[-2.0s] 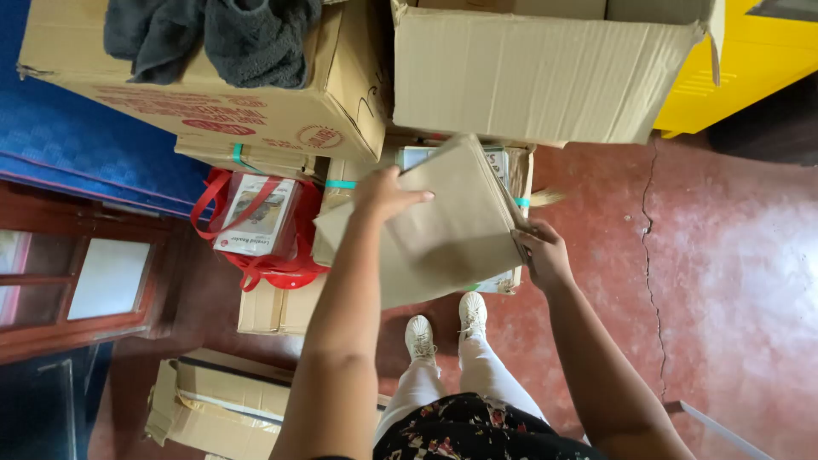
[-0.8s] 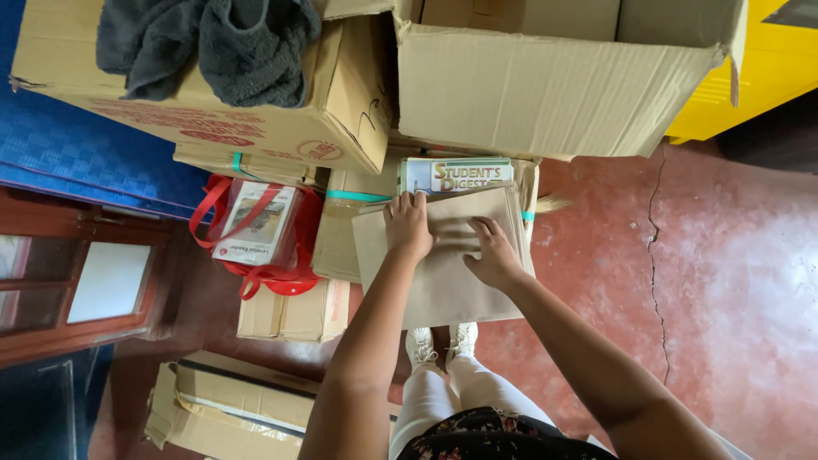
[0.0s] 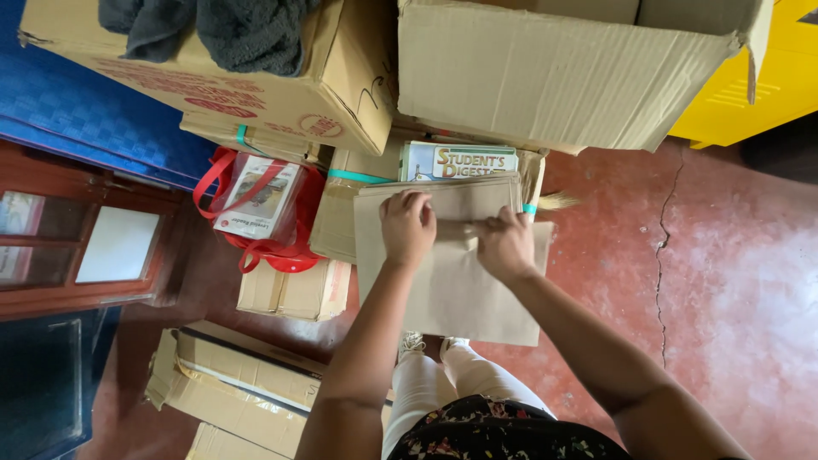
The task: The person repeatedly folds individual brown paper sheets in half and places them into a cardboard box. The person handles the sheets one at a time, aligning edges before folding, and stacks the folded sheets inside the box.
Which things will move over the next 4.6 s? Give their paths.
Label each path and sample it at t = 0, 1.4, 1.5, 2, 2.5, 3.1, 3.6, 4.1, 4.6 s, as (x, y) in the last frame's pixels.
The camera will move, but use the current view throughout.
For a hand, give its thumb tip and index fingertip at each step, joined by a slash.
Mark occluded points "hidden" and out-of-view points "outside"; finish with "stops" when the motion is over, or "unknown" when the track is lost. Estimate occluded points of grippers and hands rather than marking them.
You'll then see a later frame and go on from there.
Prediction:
brown paper sheet: (463, 281) (441, 214) (459, 222) (426, 233) (377, 257) (393, 255) (420, 243) (409, 245) (412, 255)
brown paper sheet: hidden hidden hidden hidden (451, 199) (444, 208) (469, 198) (507, 225) (489, 215)
left hand: (426, 208)/(430, 200) (368, 203)/(361, 191) (380, 215)/(379, 204) (409, 201)/(415, 170) (348, 208)/(362, 214) (373, 211)/(384, 214) (419, 190)/(420, 189) (419, 194)/(413, 192) (415, 206)/(416, 187)
right hand: (481, 236)/(473, 231) (519, 214)/(526, 205) (532, 213)/(543, 201) (486, 215)/(488, 207) (478, 217)/(503, 195) (477, 222)/(500, 188) (504, 227)/(501, 187) (573, 179)/(587, 170) (533, 194)/(544, 192)

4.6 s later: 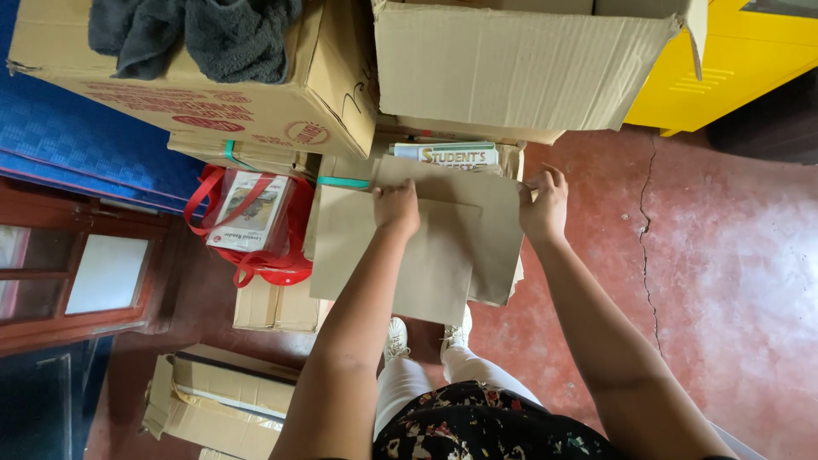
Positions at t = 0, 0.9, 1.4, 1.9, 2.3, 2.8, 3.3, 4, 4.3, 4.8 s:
brown paper sheet: (406, 256) (399, 272) (404, 269) (399, 256) (404, 282) (410, 292) (438, 281) (488, 190) (473, 188) (546, 108)
brown paper sheet: (479, 211) (453, 228) (467, 202) (479, 209) (442, 208) (472, 210) (462, 229) (494, 192) (479, 188) (546, 108)
left hand: (407, 207)/(406, 188) (408, 210)/(421, 194) (405, 220)/(415, 206) (387, 204)/(400, 192) (393, 203)/(402, 196) (396, 199)/(401, 204) (445, 199)/(436, 193) (458, 179)/(470, 156) (432, 190)/(443, 177) (421, 110)/(313, 82)
right hand: (520, 189)/(531, 185) (448, 265)/(449, 243) (503, 225)/(510, 223) (540, 215)/(528, 228) (524, 235)/(516, 236) (544, 222)/(552, 190) (520, 227)/(522, 197) (547, 200)/(560, 189) (521, 203)/(525, 189) (629, 135)/(646, 106)

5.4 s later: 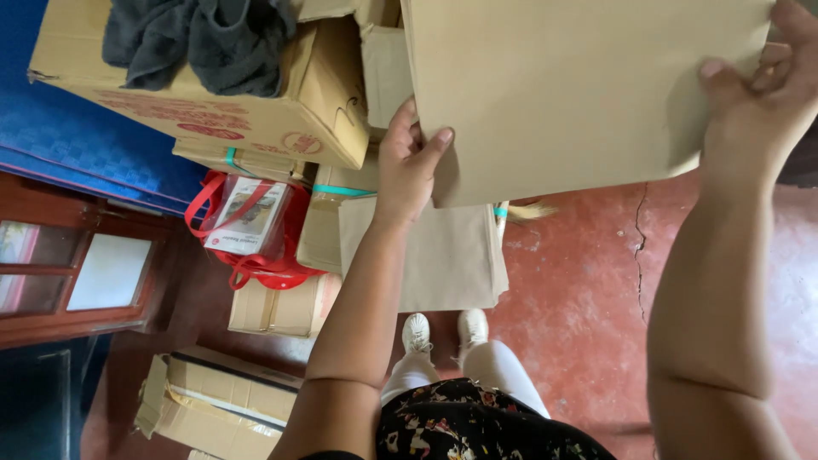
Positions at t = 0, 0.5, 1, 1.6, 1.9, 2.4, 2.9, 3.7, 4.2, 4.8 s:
brown paper sheet: (575, 83) (600, 43) (597, 42) (486, 158) stops
brown paper sheet: (575, 83) (600, 43) (597, 42) (486, 158) stops
bundle of brown paper sheets: hidden hidden hidden hidden hidden hidden (429, 222) (394, 220) (412, 234) (405, 238)
left hand: (448, 131)/(435, 93) (487, 96)/(433, 53) (466, 86)/(429, 38) (405, 112)/(373, 73) (397, 198)/(377, 171) (414, 295)/(436, 256) (402, 228)/(396, 216) (325, 204)/(312, 208) (378, 247)/(377, 236) (426, 315)/(433, 285)
right hand: (711, 66)/(779, 9) (705, 5)/outside (676, 11)/outside (629, 104)/(683, 27) (502, 247)/(490, 223) (466, 307)/(446, 260) (479, 223)/(482, 218) (497, 232)/(498, 222) (484, 278)/(471, 270) (460, 299)/(461, 255)

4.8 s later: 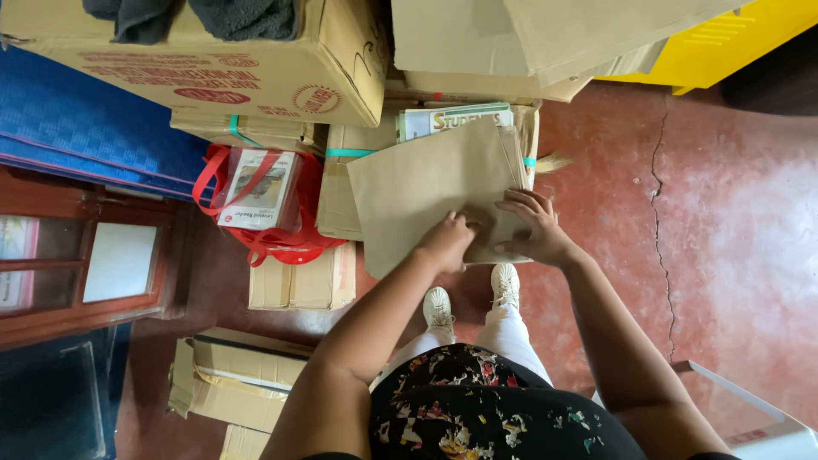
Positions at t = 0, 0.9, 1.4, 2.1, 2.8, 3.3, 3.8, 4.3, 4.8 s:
bundle of brown paper sheets: (435, 192) (481, 153) (467, 166) (464, 170) (450, 151) (460, 168) (457, 173) (459, 165) (457, 166)
left hand: (461, 270)/(466, 239) (463, 185)/(464, 156) (461, 177)/(460, 165) (443, 165)/(447, 152) (414, 160)/(428, 147) (433, 177)/(443, 132) (426, 160)/(430, 144) (435, 200)/(425, 105) (437, 205)/(425, 111)
right hand: (498, 249)/(496, 203) (470, 172)/(480, 157) (476, 172)/(480, 165) (477, 172)/(479, 166) (488, 170)/(509, 143) (509, 177)/(534, 128) (485, 172)/(481, 131) (499, 189)/(488, 163) (495, 184)/(487, 161)

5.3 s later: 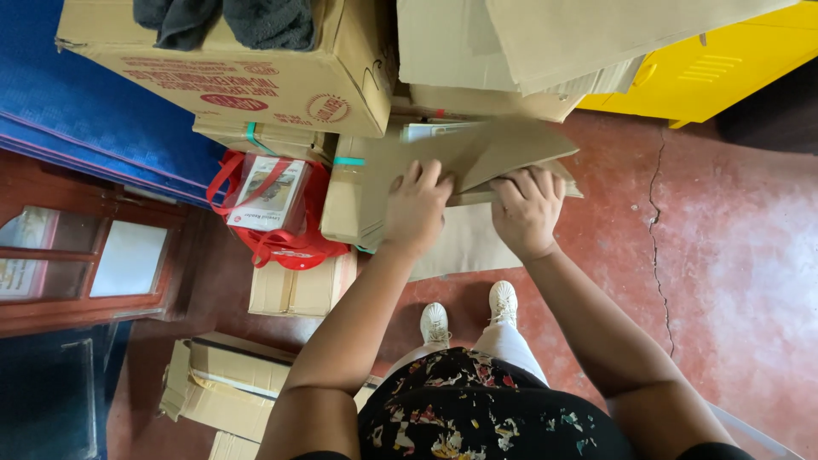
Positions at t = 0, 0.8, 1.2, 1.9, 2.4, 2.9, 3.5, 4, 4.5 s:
brown paper sheet: hidden (457, 194) (455, 177) (500, 178) (545, 87) (593, 5) (605, 11) stops
brown paper sheet: hidden hidden hidden hidden hidden hidden hidden (438, 186) (457, 185)
left hand: (436, 204)/(446, 186) (445, 256)/(452, 232) (439, 213)/(446, 211) (394, 158)/(400, 142) (419, 81)/(425, 73) outside (433, 106)/(428, 96) (449, 226)/(456, 202) (434, 183)/(438, 180)
right hand: (499, 186)/(495, 188) (562, 226)/(576, 216) (486, 216)/(478, 210) (619, 134)/(676, 90) (691, 120)/(736, 78) outside (568, 147)/(563, 152) (492, 216)/(491, 187) (508, 182)/(506, 166)

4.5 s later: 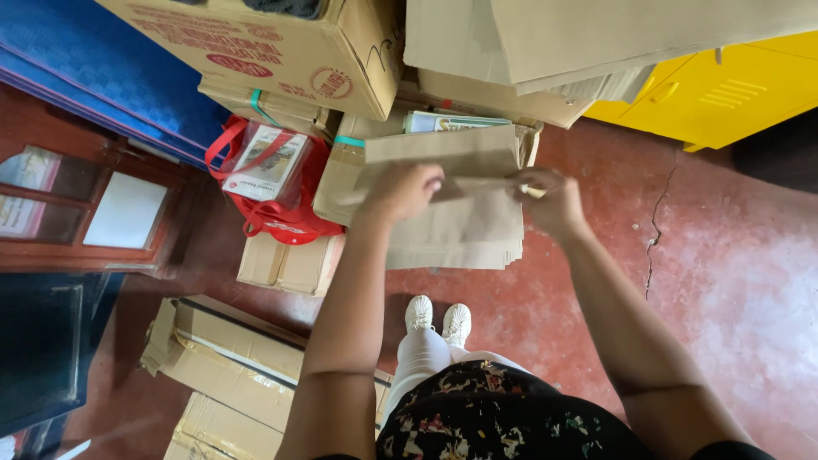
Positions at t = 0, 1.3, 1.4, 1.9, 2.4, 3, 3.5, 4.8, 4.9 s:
brown paper sheet: (460, 189) (631, 3) outside (632, 0) (615, 43) (615, 43) (615, 43) hidden hidden
brown paper sheet: hidden hidden hidden hidden hidden (444, 197) (438, 192) (606, 70) (632, 33)
left hand: (436, 186)/(441, 184) (490, 10)/outside (498, 1)/outside (603, 5)/outside (566, 36)/outside (442, 269)/(450, 216) (431, 248)/(438, 232) (450, 61)/(434, 12) (473, 25)/outside
right hand: (512, 194)/(512, 178) outside outside outside (653, 111)/(699, 27) (483, 257)/(489, 214) (466, 268)/(468, 214) outside outside

